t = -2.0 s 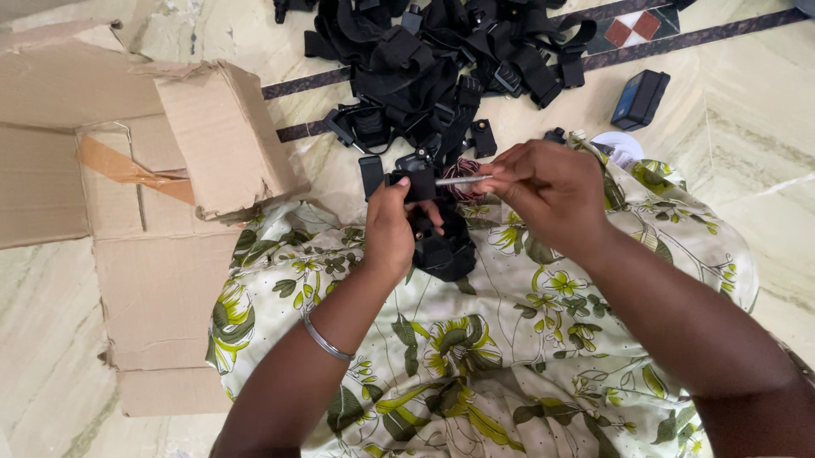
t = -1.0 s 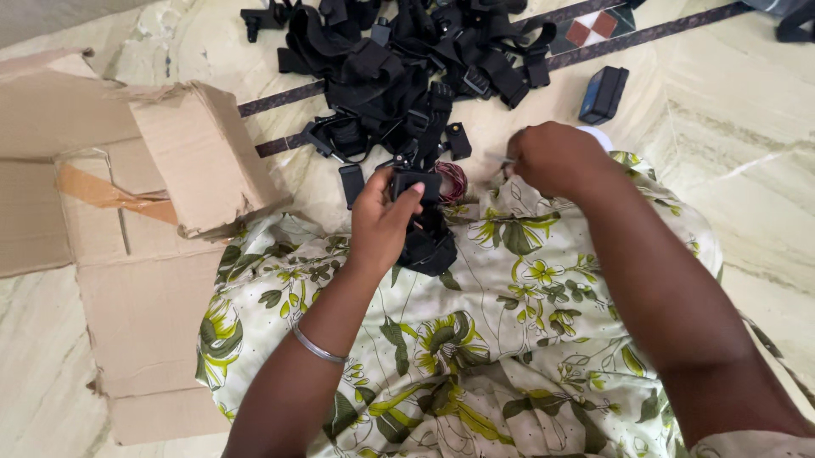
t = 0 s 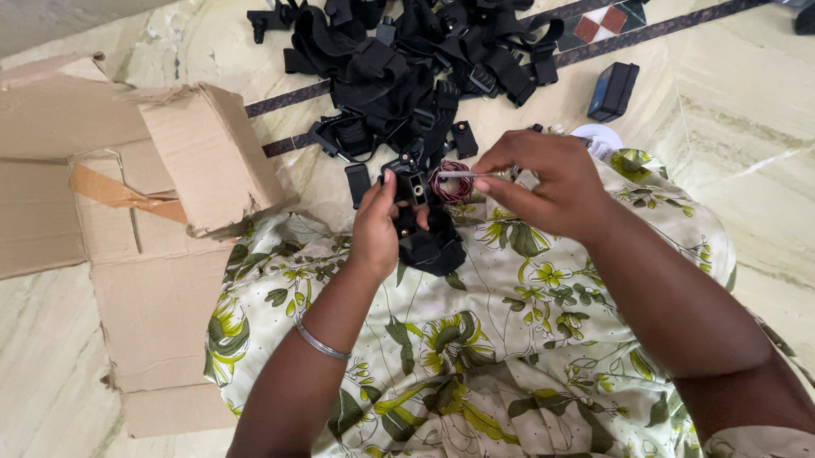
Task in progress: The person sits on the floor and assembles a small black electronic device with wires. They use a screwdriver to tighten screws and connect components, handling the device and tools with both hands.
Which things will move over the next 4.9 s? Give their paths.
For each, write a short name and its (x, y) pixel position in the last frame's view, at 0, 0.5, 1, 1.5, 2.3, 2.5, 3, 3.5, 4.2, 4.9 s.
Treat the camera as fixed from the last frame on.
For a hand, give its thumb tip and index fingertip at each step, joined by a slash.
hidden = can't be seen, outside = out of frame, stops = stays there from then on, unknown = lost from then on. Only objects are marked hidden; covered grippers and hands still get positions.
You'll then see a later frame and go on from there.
black strap with mount: (432, 243) (432, 244) (431, 246) (431, 242) (429, 233) (428, 229) (425, 224) (423, 220) (413, 216) (399, 233)
left hand: (385, 172)/(418, 190) (391, 173)/(416, 186) (396, 173)/(417, 186) (390, 169)/(413, 183) (386, 168)/(403, 176) (386, 168)/(402, 173) (393, 169)/(404, 169) (395, 166)/(405, 167) (409, 170)/(399, 168) (391, 165)/(385, 176)
right hand: (480, 183)/(483, 172) (475, 192)/(474, 178) (470, 202)/(467, 186) (469, 188)/(472, 176) (462, 184)/(468, 171) (462, 175)/(467, 167) (465, 178)/(471, 168) (471, 184)/(472, 172) (479, 168)/(477, 161) (466, 175)/(464, 161)

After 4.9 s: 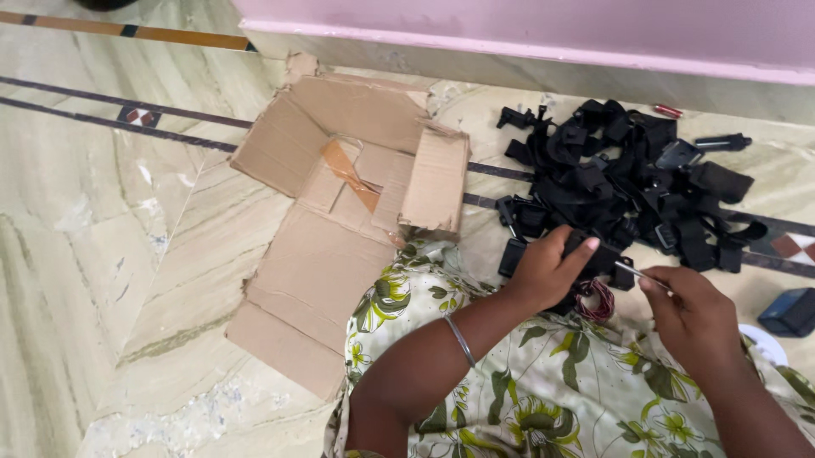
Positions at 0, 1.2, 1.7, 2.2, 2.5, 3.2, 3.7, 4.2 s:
small black rectangular block: (597, 256) (586, 237) (588, 242) stops
thin silver screwdriver rod: (635, 272) (646, 252) (648, 257) stops
black strap with mount: (564, 296) (572, 287) (576, 289) stops
left hand: (595, 243)/(575, 249) (578, 223)/(577, 241) (581, 227)/(579, 246) stops
right hand: (645, 284)/(647, 273) (685, 272)/(692, 260) (689, 271)/(695, 269) (682, 275)/(691, 272) (678, 276)/(691, 265) (679, 272)/(688, 269) (688, 274)/(693, 272) (680, 275)/(692, 274)

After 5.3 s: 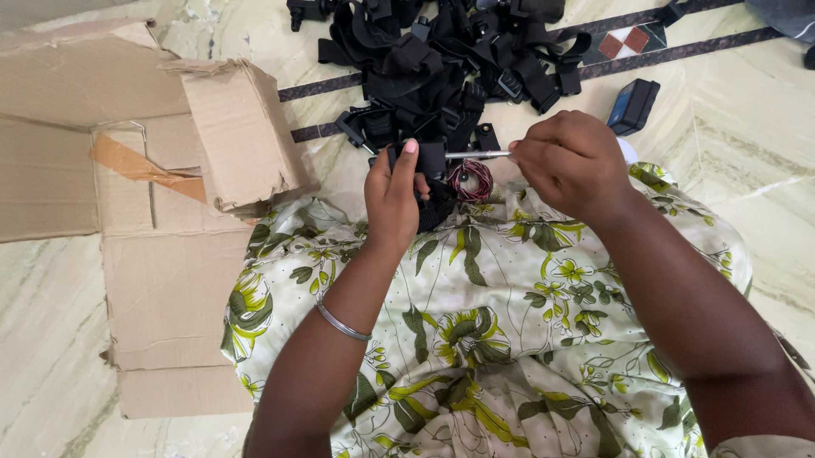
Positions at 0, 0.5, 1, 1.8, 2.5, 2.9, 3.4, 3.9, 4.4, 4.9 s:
right hand: (511, 157)/(517, 152) (508, 159)/(517, 151) (504, 166)/(517, 154) (510, 184)/(520, 149) (506, 182)/(521, 150) (507, 168)/(518, 145) (502, 170)/(514, 160) (505, 176)/(517, 161) (504, 171)/(515, 158) (505, 182)/(515, 157)

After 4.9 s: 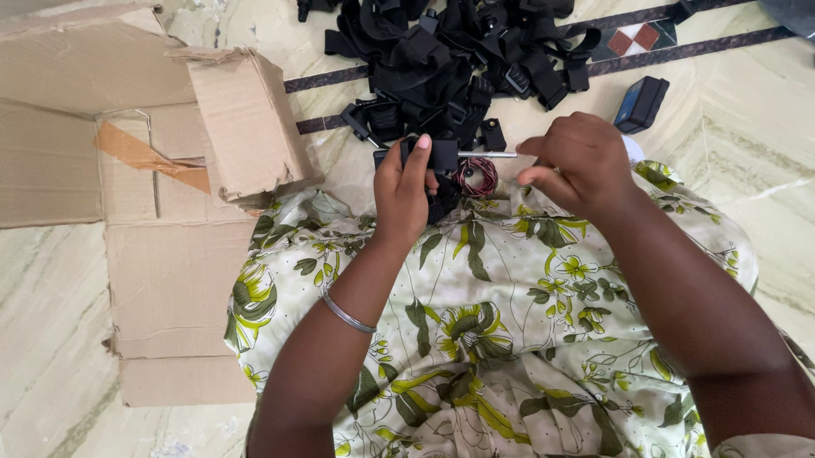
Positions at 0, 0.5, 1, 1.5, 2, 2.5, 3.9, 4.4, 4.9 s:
right hand: (513, 179)/(523, 153) (513, 167)/(522, 153) (510, 169)/(531, 169) (511, 174)/(526, 155) (509, 167)/(513, 151) (507, 168)/(518, 161) (503, 176)/(519, 169) (502, 179)/(518, 165) (499, 176)/(514, 161)

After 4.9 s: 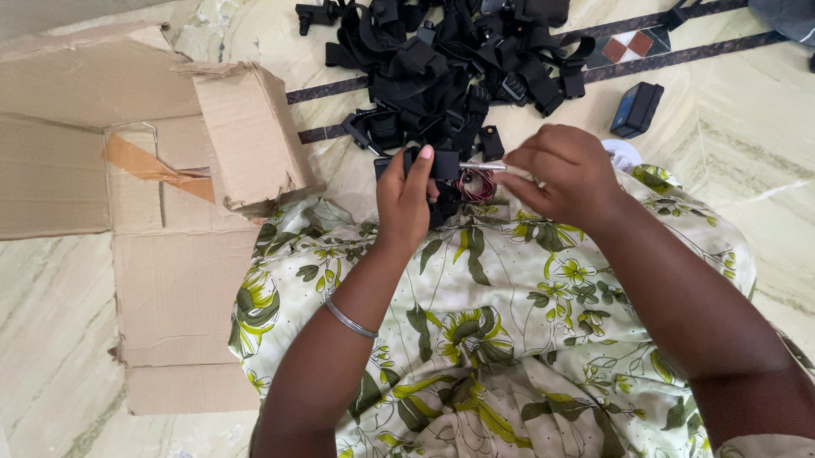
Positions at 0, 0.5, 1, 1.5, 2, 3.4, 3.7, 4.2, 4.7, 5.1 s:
right hand: (499, 181)/(513, 165) (494, 179)/(504, 161) (495, 185)/(509, 169) (496, 190)/(506, 170) (495, 176)/(505, 172) (490, 180)/(504, 171) (494, 173)/(502, 167) (489, 180)/(503, 171) (488, 189)/(498, 166) (490, 179)/(492, 170)

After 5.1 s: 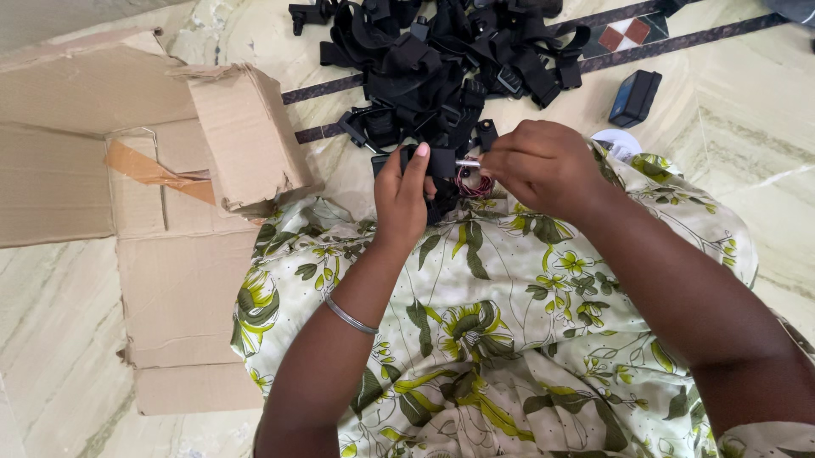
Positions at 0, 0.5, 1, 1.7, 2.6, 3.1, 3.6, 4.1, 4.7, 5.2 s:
small black rectangular block: (437, 162) (436, 161) (438, 161) (438, 163) (545, 123) (517, 120) stops
thin silver screwdriver rod: (469, 163) (471, 161) (471, 162) (473, 164) (515, 117) (533, 97) (533, 97) hidden hidden hidden
black strap with mount: (441, 201) (441, 200) (440, 201) (441, 203) (421, 196) (441, 186) (445, 168) (447, 200) (450, 199) (427, 156)
long black phone clamp: hidden hidden hidden hidden (543, 155) (538, 157) (553, 159) (490, 89) (483, 133) (474, 143)
left hand: (422, 147)/(432, 160) (422, 148)/(430, 159) (423, 147)/(431, 162) (424, 148)/(432, 164) (461, 218)/(460, 193) (452, 193)/(437, 160) (460, 180)/(435, 131) (453, 141)/(441, 115) (479, 169)/(476, 140) (469, 172)/(467, 143)
right hand: (485, 174)/(486, 165) (480, 173)/(491, 167) (480, 181)/(490, 162) (480, 185)/(495, 167) (557, 121)/(573, 118) (539, 132)/(545, 116) (546, 149)/(545, 136) (501, 81)/(503, 29) (496, 109)/(500, 68) (497, 128)/(497, 78)

